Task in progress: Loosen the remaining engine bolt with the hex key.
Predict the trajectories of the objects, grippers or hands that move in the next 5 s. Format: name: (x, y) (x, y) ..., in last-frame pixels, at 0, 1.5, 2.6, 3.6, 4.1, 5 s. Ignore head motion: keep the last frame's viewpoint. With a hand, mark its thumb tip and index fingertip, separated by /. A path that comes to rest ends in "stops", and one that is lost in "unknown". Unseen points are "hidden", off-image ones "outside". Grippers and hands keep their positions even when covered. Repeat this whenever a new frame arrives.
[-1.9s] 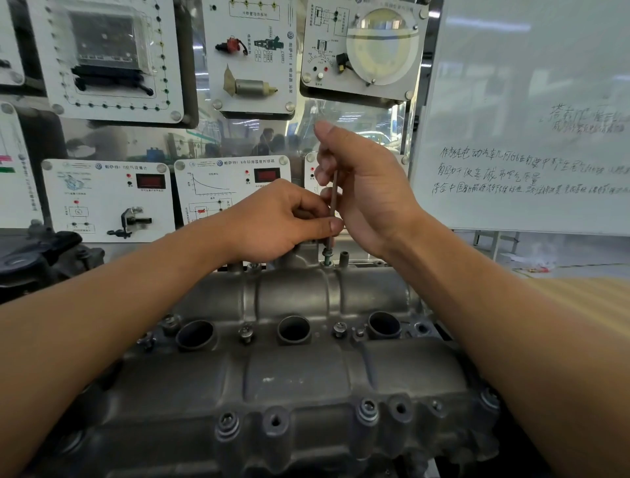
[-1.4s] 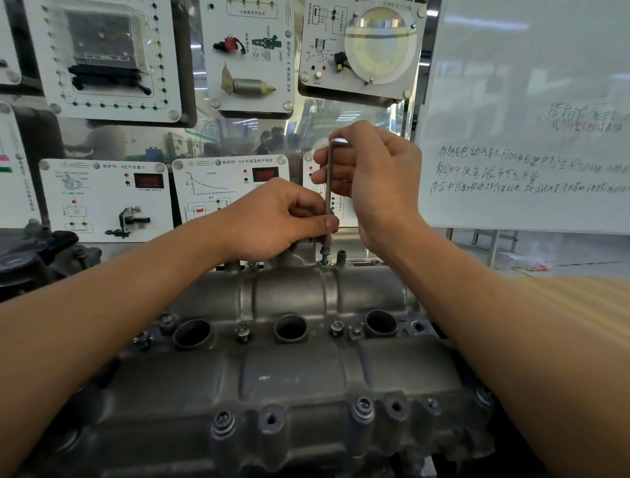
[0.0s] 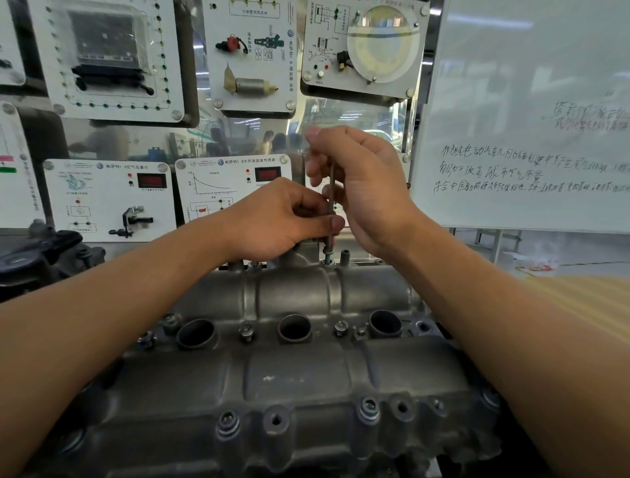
left hand: (342, 220)/(336, 236) (334, 220)/(339, 222) (339, 222)/(333, 234) (340, 219)/(334, 223) (338, 224)/(335, 232) (338, 224)/(335, 231)
right hand: (304, 138)/(314, 159) (340, 139)/(329, 153) (305, 129)/(325, 162) (337, 119)/(323, 133) (324, 112)/(299, 144) (342, 130)/(331, 134)

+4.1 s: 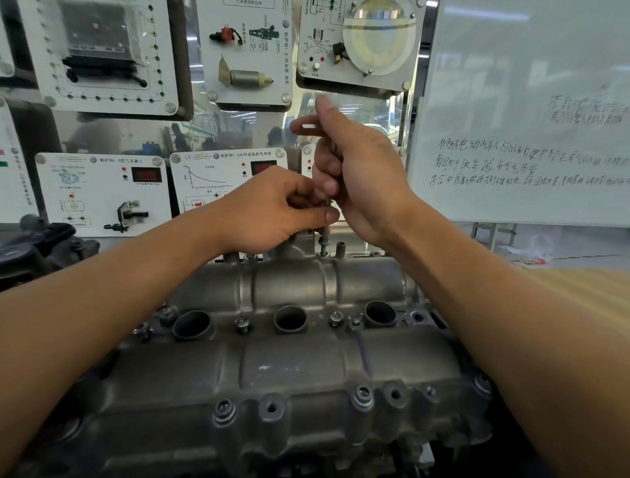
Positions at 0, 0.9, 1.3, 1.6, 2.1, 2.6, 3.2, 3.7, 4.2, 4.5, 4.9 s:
silver L-shaped hex key: (329, 181) (332, 180) (332, 181) (333, 183) (331, 181) (336, 184) (369, 131) (396, 194) (398, 193) (405, 196) (414, 191)
left hand: (333, 216)/(330, 223) (333, 216)/(330, 222) (336, 218)/(330, 226) (336, 218)/(333, 225) (332, 246)/(340, 242) (337, 246)/(330, 248) (337, 247)/(330, 246) (338, 243)/(334, 248) (363, 224)/(355, 216) (393, 229)/(394, 232) (392, 227)/(394, 242)
right hand: (318, 103)/(293, 135) (336, 122)/(325, 125) (328, 102)/(313, 124) (309, 112)/(336, 151) (334, 137)/(317, 154) (344, 145)/(350, 158) (380, 69)/(383, 106) (386, 144)/(380, 163) (390, 145)/(397, 163) (396, 147)/(414, 164) (410, 138)/(433, 158)

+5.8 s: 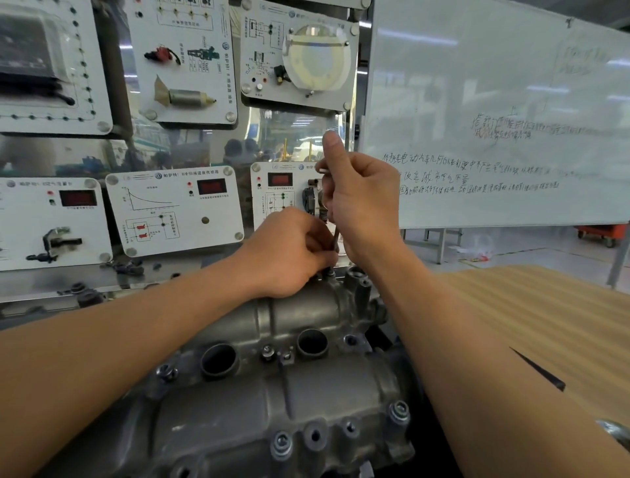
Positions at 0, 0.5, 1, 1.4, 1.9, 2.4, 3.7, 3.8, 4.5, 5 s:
left hand: (338, 256)/(336, 252) (337, 255)/(330, 260) (336, 240)/(336, 257) (333, 245)/(348, 260) (332, 236)/(337, 240) (335, 237)/(333, 241) (309, 237)/(317, 251) (312, 238)/(320, 250) (333, 231)/(336, 248) (326, 236)/(328, 257)
right hand: (327, 136)/(319, 187) (328, 126)/(338, 184) (306, 151)/(327, 181) (349, 160)/(340, 152) (344, 158)/(329, 170) (329, 161)/(311, 169) (321, 171)/(316, 153) (326, 167)/(328, 147) (332, 157)/(322, 167) (297, 164)/(295, 176)

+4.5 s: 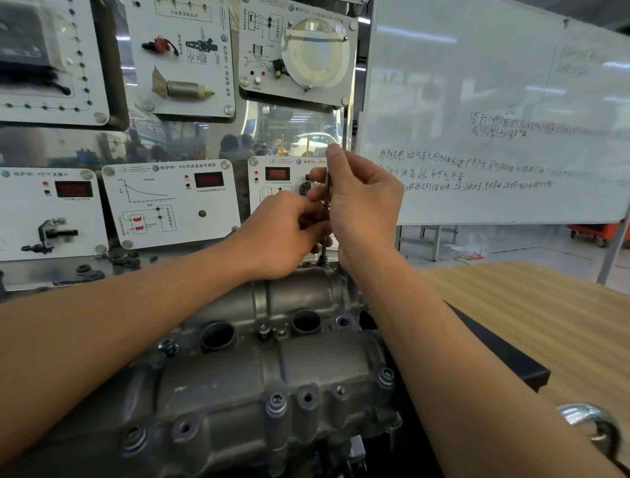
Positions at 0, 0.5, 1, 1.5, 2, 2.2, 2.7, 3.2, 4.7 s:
left hand: (329, 222)/(332, 239) (322, 227)/(324, 246) (325, 227)/(327, 245) (331, 227)/(319, 240) (331, 228)/(318, 241) (331, 227)/(321, 243) (323, 231)/(315, 246) (320, 233)/(316, 248) (327, 228)/(327, 248)
right hand: (329, 148)/(319, 158) (294, 154)/(293, 166) (308, 165)/(315, 184) (333, 148)/(326, 171) (331, 150)/(316, 167) (310, 153)/(312, 156) (312, 152)/(294, 174) (294, 165)/(313, 182) (305, 155)/(318, 173)

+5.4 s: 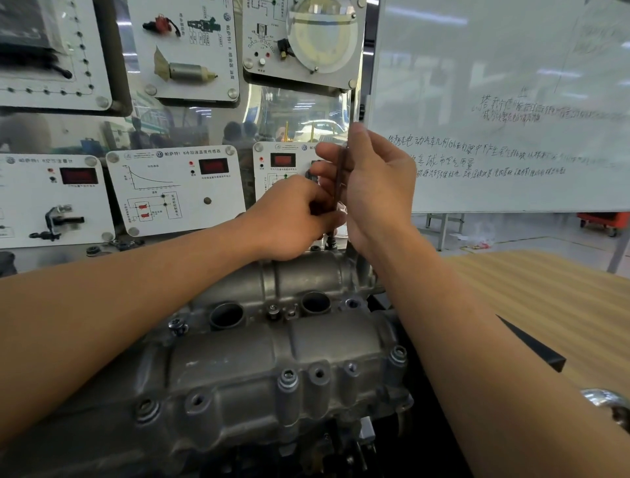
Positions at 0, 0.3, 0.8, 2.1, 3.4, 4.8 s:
left hand: (341, 212)/(325, 228) (341, 211)/(324, 226) (336, 213)/(322, 231) (338, 212)/(336, 229) (325, 216)/(326, 235) (333, 218)/(324, 235)
right hand: (351, 128)/(335, 142) (346, 126)/(334, 139) (324, 128)/(309, 147) (344, 123)/(333, 136) (330, 131)/(339, 137) (348, 137)/(342, 128)

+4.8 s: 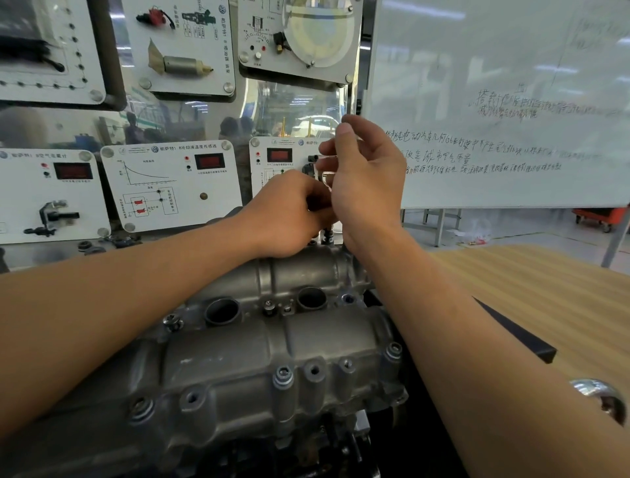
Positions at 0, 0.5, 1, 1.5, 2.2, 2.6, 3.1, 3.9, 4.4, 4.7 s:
silver L-shaped hex key: (334, 181) (338, 181) (336, 178) (336, 176) (340, 178) (337, 179) (342, 176) stops
left hand: (329, 212)/(320, 228) (334, 204)/(339, 221) (335, 205)/(334, 216) (335, 201)/(344, 208) (344, 201)/(337, 205) (338, 201)/(342, 200) (338, 200)/(345, 196) (339, 216)/(347, 225) (324, 206)/(340, 226) (318, 194)/(337, 214)
right hand: (343, 131)/(337, 121) (343, 138)/(328, 145) (326, 160)/(324, 152) (326, 145)/(330, 155) (330, 160)/(330, 168) (326, 160)/(316, 174) (331, 157)/(319, 175) (339, 160)/(327, 184) (343, 160)/(325, 186) (329, 156)/(339, 167)

